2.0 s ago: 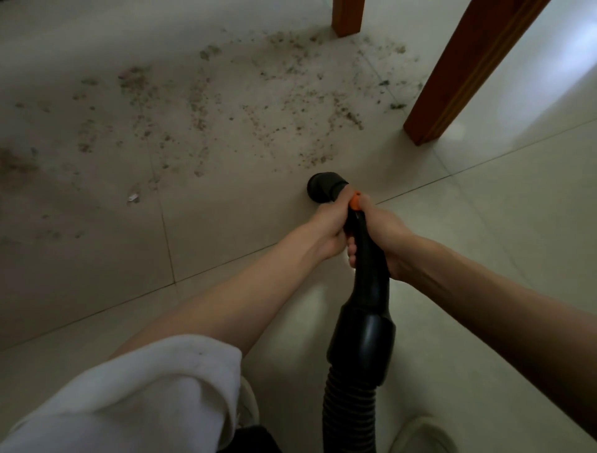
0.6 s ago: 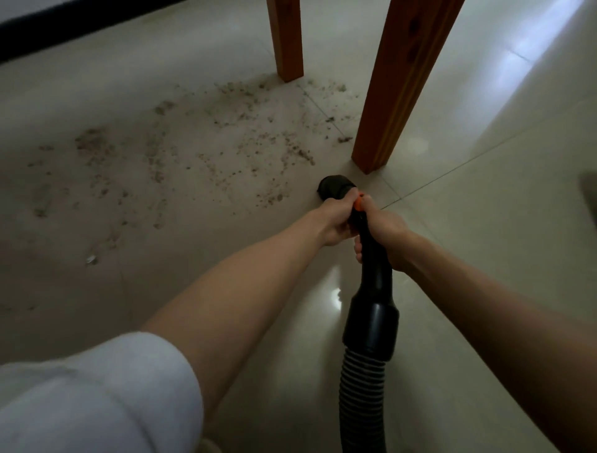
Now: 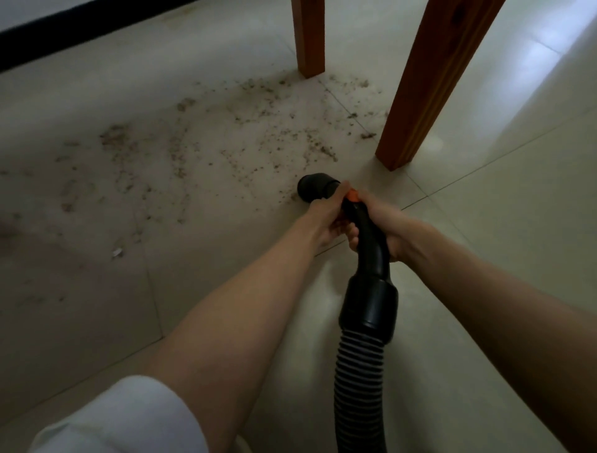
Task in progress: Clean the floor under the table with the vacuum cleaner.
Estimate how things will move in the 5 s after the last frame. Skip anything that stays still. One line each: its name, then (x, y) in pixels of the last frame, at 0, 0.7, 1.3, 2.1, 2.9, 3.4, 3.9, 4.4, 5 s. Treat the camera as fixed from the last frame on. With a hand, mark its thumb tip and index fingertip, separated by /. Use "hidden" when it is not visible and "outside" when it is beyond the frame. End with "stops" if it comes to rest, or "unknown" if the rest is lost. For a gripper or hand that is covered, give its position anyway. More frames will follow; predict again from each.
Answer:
black vacuum hose with handle and brush nozzle: (372, 252) (366, 246) (357, 251) (329, 259) (294, 261) (366, 293) (411, 299) (391, 271) (459, 268)
left hand: (350, 185)/(347, 205) (333, 182)/(340, 197) (330, 184)/(336, 197) (301, 193)/(313, 206) (254, 194)/(270, 210) (335, 218)/(342, 234) (388, 220)/(395, 238) (372, 198)/(376, 215) (463, 199)/(463, 219)
right hand: (348, 191)/(337, 222) (332, 188)/(325, 219) (327, 189)/(319, 219) (294, 197)/(290, 230) (250, 203)/(254, 236) (333, 222)/(330, 261) (390, 225)/(377, 262) (375, 201)/(366, 236) (467, 197)/(444, 229)

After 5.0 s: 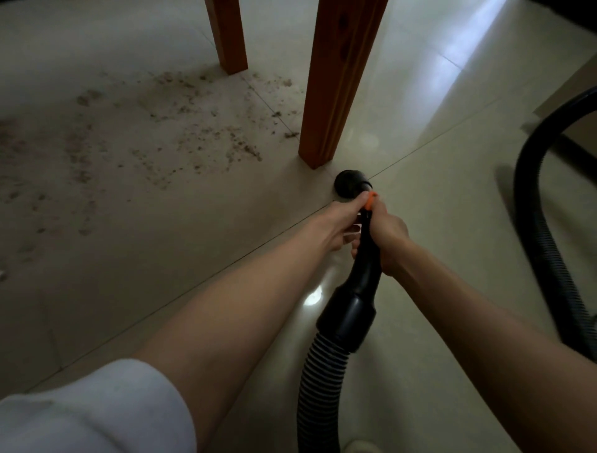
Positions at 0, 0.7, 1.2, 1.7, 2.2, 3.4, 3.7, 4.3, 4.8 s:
black vacuum hose with handle and brush nozzle: (368, 260) (369, 290) (346, 331) (313, 320) (301, 272) (285, 222) (252, 215) (250, 205) (262, 184)
left hand: (366, 195)/(370, 214) (336, 214)/(343, 228) (278, 269)/(292, 285) (231, 274)/(242, 287) (253, 195)/(269, 210) (273, 145)/(282, 169) (256, 140)/(264, 164) (258, 141)/(265, 160) (278, 118)/(285, 143)
right hand: (368, 193)/(353, 224) (334, 220)/(333, 257) (278, 278)/(297, 317) (231, 276)/(256, 313) (253, 206)/(262, 243) (275, 166)/(273, 196) (247, 156)/(244, 178) (251, 145)/(245, 170) (269, 127)/(263, 149)

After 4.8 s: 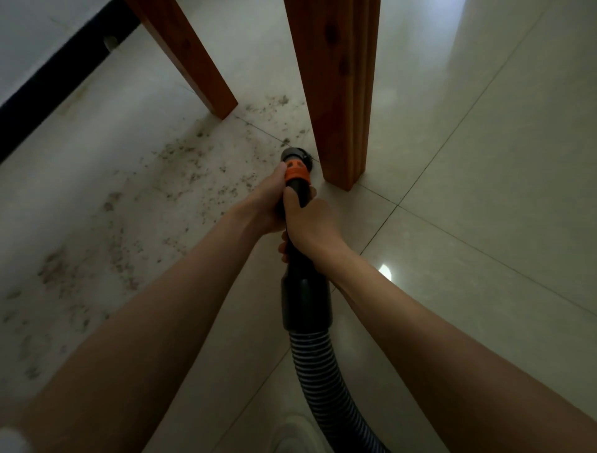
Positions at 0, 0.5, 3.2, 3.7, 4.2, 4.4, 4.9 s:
black vacuum hose with handle and brush nozzle: (299, 248) (294, 236) (261, 238) (280, 244) (320, 246) (331, 244) (315, 247)
left hand: (290, 164)/(308, 186) (278, 156)/(296, 173) (265, 174)/(273, 202) (267, 181)/(291, 215) (292, 212)/(315, 228) (310, 215)/(328, 230) (305, 220)/(318, 260)
right hand: (284, 189)/(287, 210) (273, 183)/(272, 209) (287, 166)/(285, 175) (275, 160)/(288, 177) (282, 181)/(295, 195) (278, 189)/(285, 210) (264, 197)/(276, 209)

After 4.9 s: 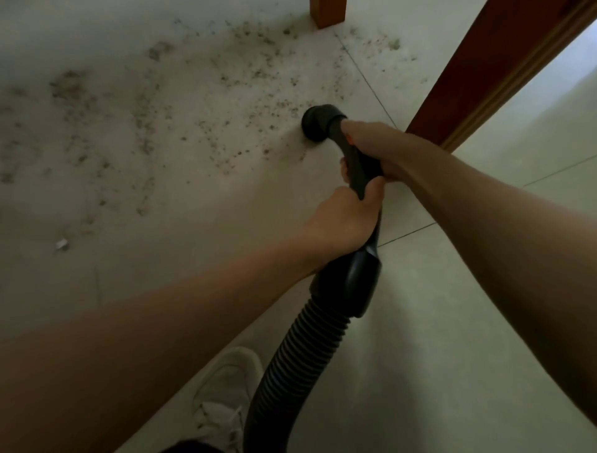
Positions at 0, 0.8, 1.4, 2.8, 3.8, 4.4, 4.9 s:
black vacuum hose with handle and brush nozzle: (368, 207) (381, 236) (364, 264) (338, 243) (367, 229) (336, 223) (314, 194)
left hand: (386, 172)/(375, 220) (385, 208)/(392, 244) (292, 222)/(303, 251) (324, 159)/(338, 184) (351, 159)/(359, 182) (320, 157)/(326, 177) (301, 126)/(302, 152)
right hand: (339, 128)/(342, 149) (337, 165)/(341, 178) (344, 187)/(330, 225) (323, 211)/(311, 236) (355, 199)/(339, 228) (322, 191)/(312, 224) (302, 160)/(289, 193)

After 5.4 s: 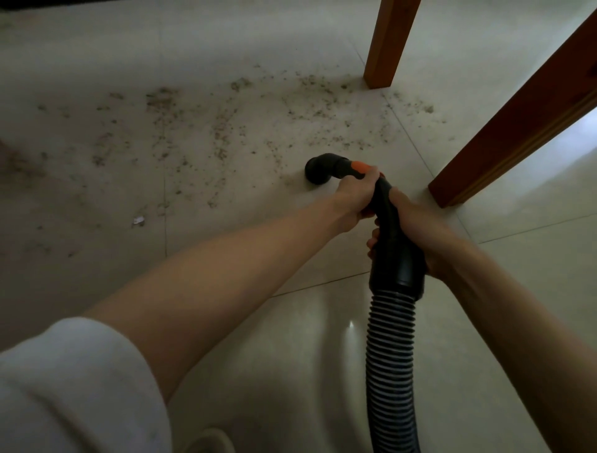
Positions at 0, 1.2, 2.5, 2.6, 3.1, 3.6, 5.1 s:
black vacuum hose with handle and brush nozzle: (388, 217) (357, 211) (313, 223) (308, 234) (290, 240) (284, 238) (260, 209)
left hand: (376, 168)/(370, 189) (339, 167)/(346, 185) (301, 177)/(310, 197) (294, 187)/(304, 207) (274, 192)/(283, 209) (268, 189)/(280, 205) (247, 174)/(256, 192)
right hand: (383, 191)/(371, 220) (346, 182)/(338, 214) (302, 200)/(297, 229) (293, 209)/(290, 240) (265, 210)/(272, 240) (257, 206)/(264, 238) (229, 182)/(226, 224)

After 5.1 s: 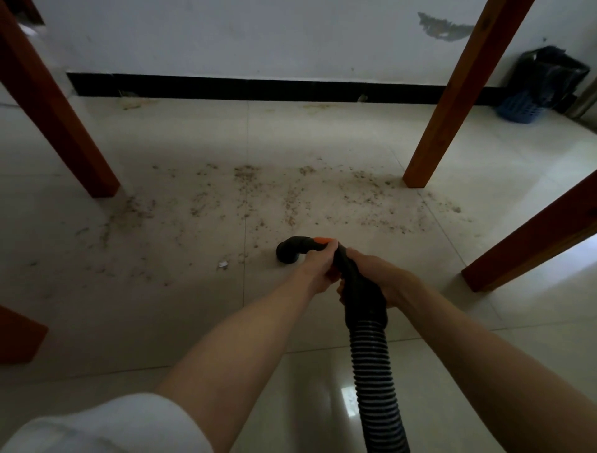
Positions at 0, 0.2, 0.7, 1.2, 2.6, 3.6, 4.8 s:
black vacuum hose with handle and brush nozzle: (351, 271) (342, 263) (341, 262) (380, 279) (336, 272) (332, 276) (312, 255)
left hand: (338, 244)/(340, 257) (337, 238)/(327, 247) (338, 238)/(336, 245) (367, 250)/(362, 261) (320, 237)/(324, 252) (315, 240)/(324, 255) (299, 221)/(304, 239)
right hand: (339, 249)/(334, 278) (335, 240)/(325, 266) (336, 237)/(324, 259) (367, 257)/(362, 287) (326, 251)/(320, 279) (321, 254)/(316, 282) (305, 233)/(298, 259)

